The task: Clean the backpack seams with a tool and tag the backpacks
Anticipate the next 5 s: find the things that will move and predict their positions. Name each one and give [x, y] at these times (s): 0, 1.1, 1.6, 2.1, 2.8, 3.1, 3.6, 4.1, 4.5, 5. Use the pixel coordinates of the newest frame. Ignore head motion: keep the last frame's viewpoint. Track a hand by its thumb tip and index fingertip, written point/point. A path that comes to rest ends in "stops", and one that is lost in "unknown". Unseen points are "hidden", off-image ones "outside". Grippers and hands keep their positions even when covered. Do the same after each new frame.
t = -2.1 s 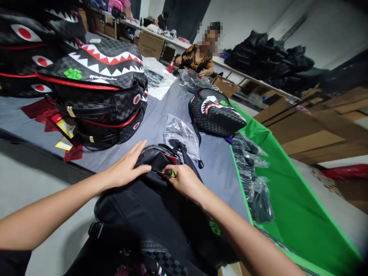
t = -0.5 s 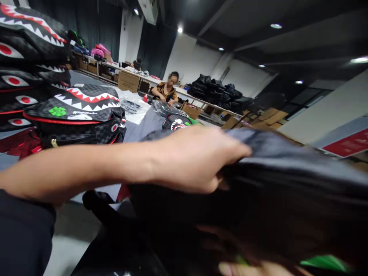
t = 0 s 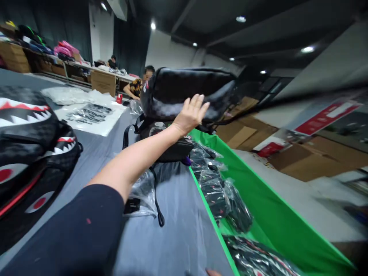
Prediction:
black checkered shark backpack: [189, 95] [164, 130] stops
black checkered shark backpack: [24, 138] hidden hidden outside outside outside outside outside outside outside

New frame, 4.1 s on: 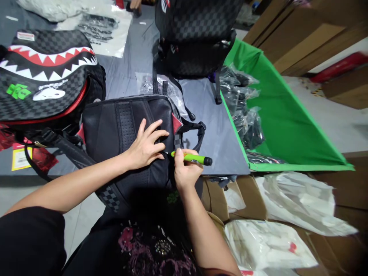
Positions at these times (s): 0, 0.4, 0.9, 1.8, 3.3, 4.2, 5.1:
black checkered shark backpack: [129, 150] [129, 148] [130, 147] [129, 142] [129, 144] [131, 148] [123, 192]
green and black pen-shaped tool: [190, 158] [187, 153] [187, 146] [182, 138] [186, 142] [186, 144] [192, 247]
left hand: [164, 156]/[161, 151] [164, 155]/[161, 151] [165, 154]/[161, 151] [166, 154]/[161, 149] [165, 154]/[162, 149] [163, 153]/[162, 149] [159, 190]/[147, 172]
right hand: [178, 149]/[178, 153] [175, 145]/[175, 151] [172, 141]/[173, 148] [168, 138]/[172, 147] [170, 140]/[172, 148] [172, 141]/[173, 148] [175, 214]/[188, 220]

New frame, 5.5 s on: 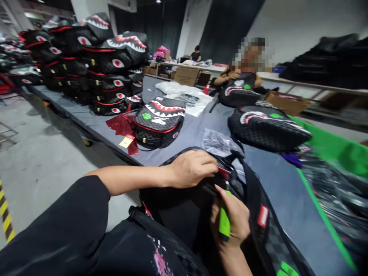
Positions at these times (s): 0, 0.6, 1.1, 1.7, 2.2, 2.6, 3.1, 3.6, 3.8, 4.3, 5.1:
black checkered shark backpack: [195, 203] [196, 201] [201, 201] [198, 194] [197, 192] [196, 191] [194, 187] stops
green and black pen-shaped tool: [224, 219] [234, 211] [235, 193] [222, 187] [222, 186] [220, 186] [223, 186] [220, 184] stops
left hand: [211, 179]/[215, 173] [205, 180]/[232, 159] [206, 179]/[230, 157] [209, 175]/[225, 156] [212, 176]/[227, 153] [210, 175]/[227, 154] [213, 175]/[238, 161] [212, 173]/[238, 161] [211, 172]/[237, 159] stops
right hand: [214, 198]/[217, 190] [220, 202]/[225, 189] [225, 188]/[221, 183] [217, 185]/[213, 181] [216, 184]/[211, 180] [214, 184]/[211, 181] [217, 184]/[213, 180] [214, 182]/[211, 178] [214, 182]/[210, 178] [216, 183]/[209, 178] [214, 181]/[208, 176]

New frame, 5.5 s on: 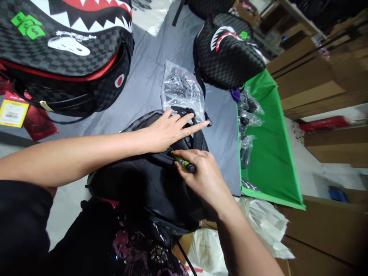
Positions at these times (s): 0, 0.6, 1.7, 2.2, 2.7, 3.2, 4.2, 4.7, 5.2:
black checkered shark backpack: [151, 172] [151, 174] [157, 179] [160, 179] [158, 180] [157, 181] [154, 180] stops
green and black pen-shaped tool: [182, 161] [180, 160] [172, 160] [177, 160] [171, 155] [170, 156] [167, 154] [173, 154] [169, 154]
left hand: [173, 140]/[208, 121] [172, 140]/[207, 121] [154, 147]/[189, 113] [147, 137]/[182, 103] [150, 143]/[185, 103] [149, 137]/[178, 109] [151, 137]/[177, 110] stops
right hand: [176, 162]/[169, 154] [175, 159]/[171, 152] [167, 159]/[163, 150] [171, 159]/[167, 151] [165, 154]/[163, 146] [163, 154]/[160, 146] [158, 155]/[156, 146] [169, 157]/[164, 149] [165, 157]/[157, 149]

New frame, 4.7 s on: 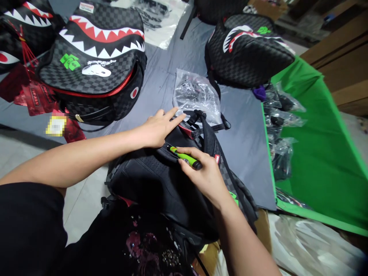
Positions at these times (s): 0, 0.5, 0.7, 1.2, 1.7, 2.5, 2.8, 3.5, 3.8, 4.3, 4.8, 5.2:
black checkered shark backpack: [166, 182] [165, 181] [165, 182] [165, 182] [165, 183] [164, 182] [165, 181] [164, 182] [171, 180] [176, 166] [175, 171] [172, 184]
green and black pen-shaped tool: [184, 156] [180, 157] [178, 156] [177, 157] [176, 156] [177, 156] [179, 155] [180, 157] [250, 139] [250, 134] [249, 128] [249, 124]
small black tag: hidden hidden hidden hidden hidden hidden hidden hidden hidden [195, 117] [198, 115] [210, 123]
right hand: [181, 159]/[175, 152] [176, 160]/[168, 152] [177, 159]/[166, 154] [177, 159]/[167, 153] [174, 158]/[167, 152] [174, 158]/[169, 150] [173, 157]/[169, 149] [175, 156]/[168, 150] [234, 131]/[227, 131] [199, 117]/[199, 116] [213, 116]/[208, 116] [229, 120]/[228, 124]

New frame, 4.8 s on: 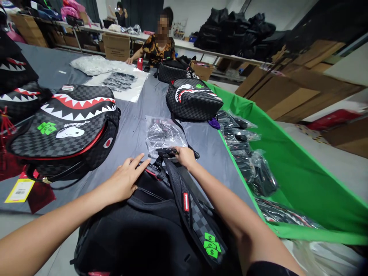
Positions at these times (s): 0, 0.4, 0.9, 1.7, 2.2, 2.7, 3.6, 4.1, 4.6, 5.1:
black checkered shark backpack: [145, 224] [144, 242] [144, 246] [140, 243] [137, 245] [140, 248] [140, 240] [135, 244] [136, 246] [138, 243]
green and black pen-shaped tool: [187, 176] [186, 172] [141, 200] [134, 190] [129, 183] [130, 183] [128, 223] [127, 228] [115, 213] [111, 213]
small black tag: [167, 153] [160, 174] hidden hidden hidden hidden hidden hidden hidden hidden
left hand: [132, 184]/[151, 160] [133, 186]/[150, 161] [115, 209]/[109, 178] [115, 203]/[111, 176] [115, 204]/[111, 177] [116, 203]/[111, 177] [104, 230]/[92, 201] [98, 235]/[102, 227] [103, 234]/[99, 215] [107, 238]/[98, 210]
right hand: [178, 153]/[175, 153] [171, 170]/[174, 173] [146, 198]/[139, 201] [132, 193]/[128, 193] [119, 191]/[122, 192] [115, 196]/[117, 192] [117, 228]/[119, 233] [116, 230]/[111, 226] [109, 218]/[112, 219] [109, 216]/[108, 227]

